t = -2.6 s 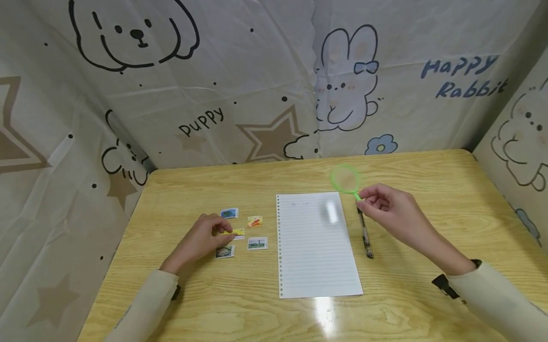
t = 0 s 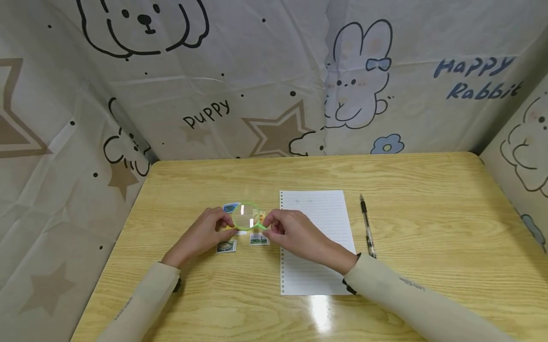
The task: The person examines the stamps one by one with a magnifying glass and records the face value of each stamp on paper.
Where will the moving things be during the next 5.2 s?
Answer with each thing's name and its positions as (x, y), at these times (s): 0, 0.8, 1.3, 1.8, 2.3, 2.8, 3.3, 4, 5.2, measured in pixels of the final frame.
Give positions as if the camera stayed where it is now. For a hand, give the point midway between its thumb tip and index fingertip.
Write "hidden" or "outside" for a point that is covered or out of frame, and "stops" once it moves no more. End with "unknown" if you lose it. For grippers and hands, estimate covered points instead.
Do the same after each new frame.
green magnifying glass: (251, 220) (248, 230) (247, 231) (251, 228) (261, 222) (280, 214) (310, 210) (350, 207) (387, 212)
right hand: (265, 229) (262, 236) (261, 239) (263, 237) (272, 231) (288, 226) (317, 223) (354, 219) (387, 223)

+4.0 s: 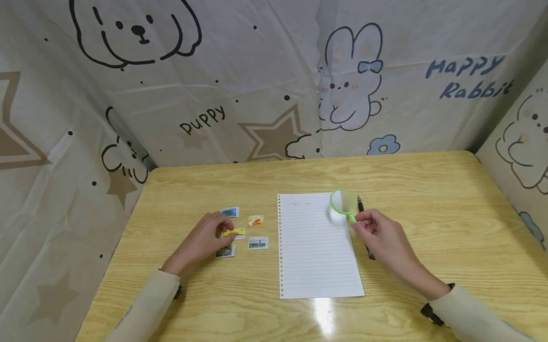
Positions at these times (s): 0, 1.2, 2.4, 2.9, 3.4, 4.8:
green magnifying glass: (347, 209) (384, 213) (398, 216) stops
left hand: (235, 232) (239, 230) (258, 232) (270, 236) (278, 240) (285, 243)
right hand: (350, 221) (384, 224) (398, 228) (397, 229) (397, 228) (372, 220)

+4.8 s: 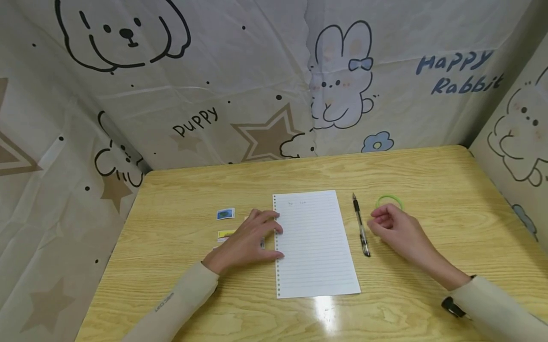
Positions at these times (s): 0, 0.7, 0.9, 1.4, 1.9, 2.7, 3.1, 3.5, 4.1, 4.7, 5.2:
black gel pen: (360, 224) (360, 224) (362, 224) (365, 222) (353, 206) (384, 187) (389, 193) (385, 196) (368, 195) (351, 191) (345, 191)
right hand: (367, 217) (358, 216) (357, 215) (356, 211) (358, 205) (366, 198) (358, 200) (351, 202) (340, 198) (327, 194) (322, 194)

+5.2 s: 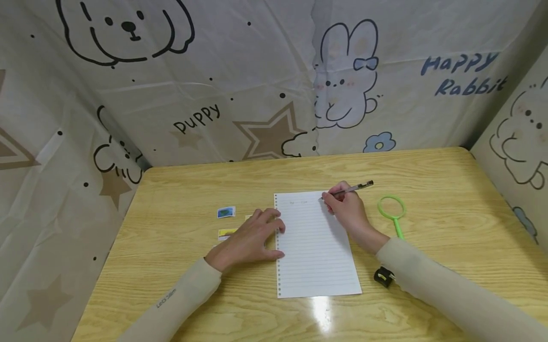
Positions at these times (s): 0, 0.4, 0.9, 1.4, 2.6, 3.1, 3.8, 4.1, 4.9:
black gel pen: (347, 191) (346, 190) (345, 190) (348, 190) (350, 190) (353, 187) (352, 194) (348, 194) (358, 197)
right hand: (324, 193) (324, 194) (326, 195) (326, 194) (329, 194) (329, 190) (341, 187) (339, 188) (349, 189)

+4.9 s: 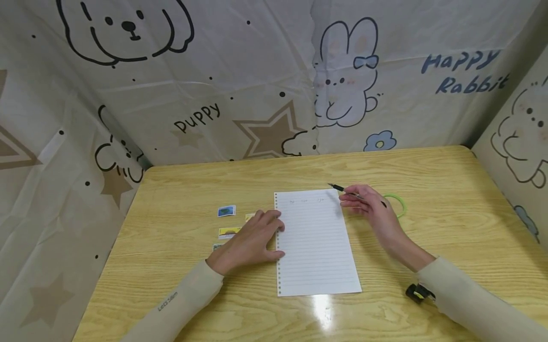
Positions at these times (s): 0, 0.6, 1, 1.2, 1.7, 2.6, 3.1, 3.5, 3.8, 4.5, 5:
black gel pen: (358, 196) (365, 204) (367, 209) (369, 210) (368, 216) (363, 218) stops
left hand: (282, 241) (282, 241) (283, 241) (283, 241) (282, 241) (283, 241) (281, 239) (272, 228) (264, 224) (255, 218) (253, 218)
right hand: (349, 188) (354, 199) (356, 210) (356, 214) (355, 221) (353, 224) (354, 223) (353, 223) (352, 221) (365, 215) (388, 213)

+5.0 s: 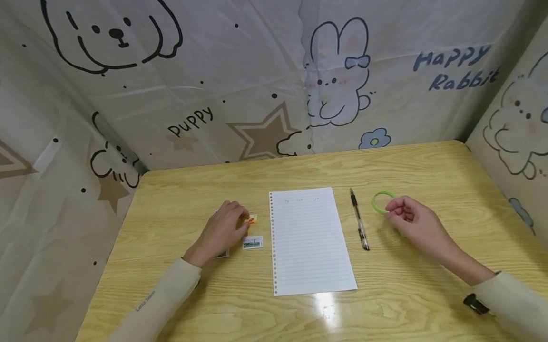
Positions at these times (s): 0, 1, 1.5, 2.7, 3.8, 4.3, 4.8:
green magnifying glass: (388, 209) (388, 210) (380, 207) (327, 206) (278, 218) (267, 223) (263, 224)
right hand: (383, 211) (393, 224) (384, 220) (337, 219) (291, 228) (281, 229) (277, 229)

